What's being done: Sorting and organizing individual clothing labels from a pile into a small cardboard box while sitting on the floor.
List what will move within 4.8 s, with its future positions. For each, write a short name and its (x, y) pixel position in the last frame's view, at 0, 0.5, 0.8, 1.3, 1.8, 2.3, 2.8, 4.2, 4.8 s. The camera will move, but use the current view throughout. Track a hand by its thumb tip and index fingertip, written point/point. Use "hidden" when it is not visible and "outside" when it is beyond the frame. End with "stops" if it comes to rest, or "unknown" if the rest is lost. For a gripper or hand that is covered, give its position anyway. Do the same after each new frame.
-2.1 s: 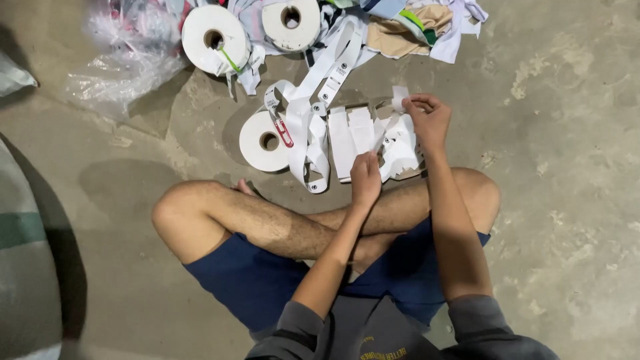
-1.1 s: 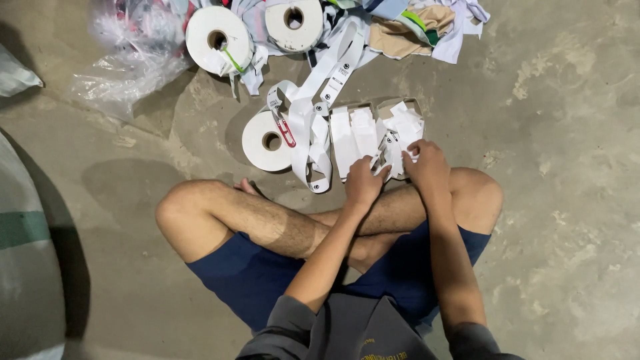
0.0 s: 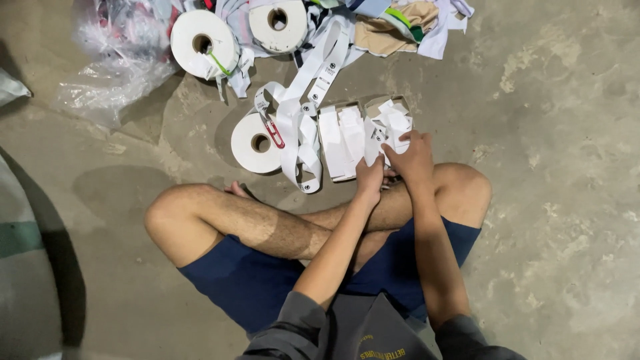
bunch of white cut labels: (372, 146) (362, 149) (369, 145) (370, 140) (340, 148) (322, 149) (332, 131) (346, 138) (337, 143)
left hand: (382, 153)/(380, 155) (370, 158)/(371, 152) (378, 151)/(379, 147) (373, 154)/(372, 144) (345, 153)/(350, 147) (324, 133)/(320, 138) (335, 134)/(330, 131) (346, 156)/(345, 144) (332, 144)/(329, 141)
right hand: (382, 146)/(401, 143) (402, 147)/(405, 144) (408, 147)/(408, 141) (381, 144)/(388, 128) (373, 141)/(377, 122) (373, 132)/(377, 128) (393, 121)/(395, 117) (357, 151)/(365, 133) (344, 145)/(341, 126)

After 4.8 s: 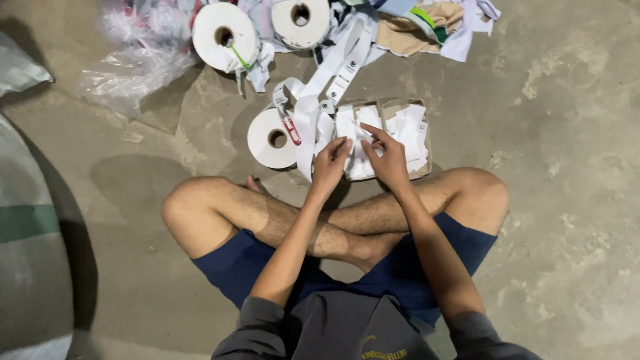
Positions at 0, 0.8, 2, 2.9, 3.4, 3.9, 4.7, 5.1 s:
bunch of white cut labels: (356, 140) (360, 136) (361, 134) (364, 135) (363, 131) (360, 140) (371, 139) (375, 141)
left hand: (350, 140)/(347, 137) (362, 146)/(359, 139) (358, 164)/(360, 138) (367, 140)/(360, 138) (363, 134)/(365, 139) (340, 135)/(340, 113) (370, 132)/(366, 130) (365, 127)/(347, 134)
right hand: (363, 142)/(362, 122) (380, 139)/(381, 138) (370, 154)/(382, 143) (393, 139)/(402, 130) (379, 145)/(388, 134) (378, 151)/(378, 128) (375, 149)/(382, 126) (387, 141)/(387, 140)

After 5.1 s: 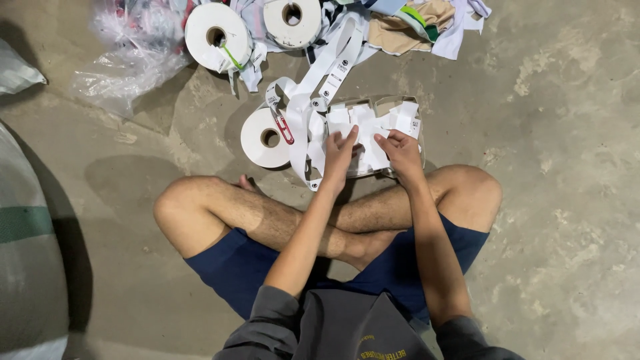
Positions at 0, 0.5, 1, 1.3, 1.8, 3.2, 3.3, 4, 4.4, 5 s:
bunch of white cut labels: (368, 140) (365, 139) (367, 143) (373, 138) (376, 133) (374, 138) (367, 137) (356, 134) (360, 134) (366, 138)
left hand: (357, 125)/(340, 133) (348, 128)/(353, 134) (357, 130)/(354, 126) (361, 124)/(360, 120) (354, 120)/(355, 115) (358, 130)/(360, 123) (363, 129)/(360, 122) (342, 121)/(337, 117) (360, 126)/(341, 111) (356, 131)/(353, 128)
right hand: (380, 140)/(381, 139) (377, 137)/(379, 135) (374, 141)/(382, 129) (376, 137)/(377, 132) (389, 138)/(390, 134) (385, 135)/(385, 129) (384, 136)/(384, 130) (394, 134)/(398, 127) (369, 137)/(380, 126) (382, 130)/(379, 140)

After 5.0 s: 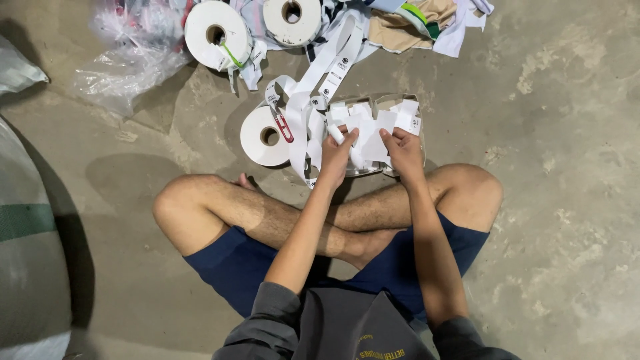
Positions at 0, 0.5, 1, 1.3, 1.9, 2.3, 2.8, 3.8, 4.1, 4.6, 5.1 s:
bunch of white cut labels: (366, 137) (303, 124) (333, 137) (359, 135) (351, 152) (363, 149) (370, 140) (354, 137) (351, 133) stops
left hand: (356, 130)/(353, 127) (307, 117)/(298, 121) (337, 129)/(326, 127) (344, 128)/(344, 120) (347, 139)/(359, 121) (356, 131)/(356, 128) (379, 134)/(372, 128) (356, 139)/(341, 130) (367, 160)/(347, 143) (365, 176)/(356, 157) (365, 177)/(358, 161)
right hand: (382, 129)/(379, 140) (363, 138)/(371, 128) (364, 133)/(360, 130) (372, 135)/(374, 130) (359, 148)/(366, 140) (370, 143)/(369, 145) (383, 134)/(385, 132) (364, 143)/(369, 139) (369, 146)/(374, 138) (393, 152)/(399, 153) (390, 142)/(404, 131)

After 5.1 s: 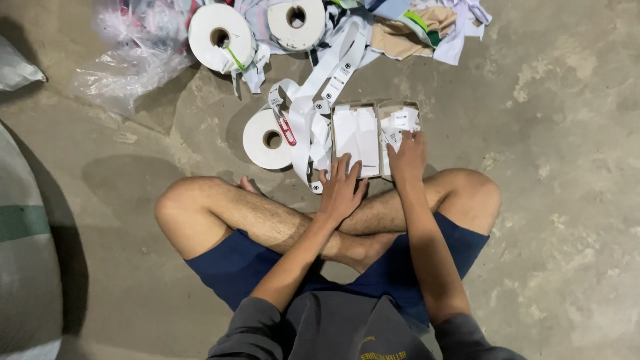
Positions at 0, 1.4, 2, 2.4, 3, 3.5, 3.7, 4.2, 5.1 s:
long white printed label ribbon: (316, 105) (316, 105) (316, 105) (316, 105) (325, 120) (349, 132) (351, 136) (337, 113) (354, 111)
left hand: (366, 179)/(359, 163) (399, 177)/(392, 158) (356, 177)/(358, 169) (292, 145)/(277, 135) (328, 158)/(325, 150) (333, 159)/(338, 163) (322, 153)/(326, 150) (303, 145)/(291, 134) (333, 154)/(339, 163)
right hand: (390, 145)/(404, 134) (404, 139)/(408, 137) (402, 147)/(401, 137) (347, 145)/(347, 140) (334, 149)/(334, 152) (369, 144)/(367, 150) (393, 140)/(390, 145) (384, 143)/(394, 127) (426, 92)/(410, 84)

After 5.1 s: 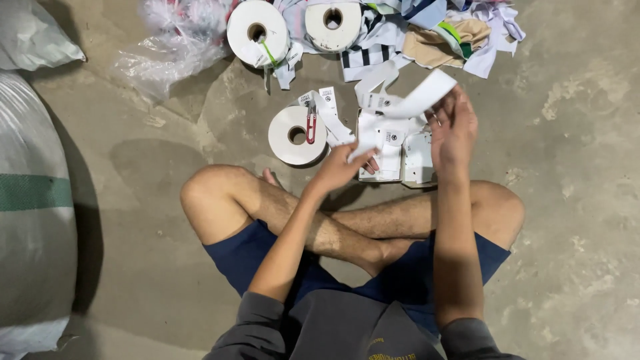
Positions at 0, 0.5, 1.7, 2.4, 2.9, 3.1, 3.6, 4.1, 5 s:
long white printed label ribbon: (385, 112) (372, 118) (363, 98) (312, 82) (343, 100) (348, 122) (373, 128) (358, 111) (335, 84)
left hand: (363, 152)/(368, 162) (350, 67)/(330, 101) (306, 111)/(309, 114) (266, 114)/(260, 59) (378, 171)/(377, 169) (365, 192)/(354, 203) (349, 199)/(346, 195) (346, 161)/(348, 162) outside/(299, 12)
right hand: (461, 99)/(445, 89) (345, 172)/(347, 164) unknown

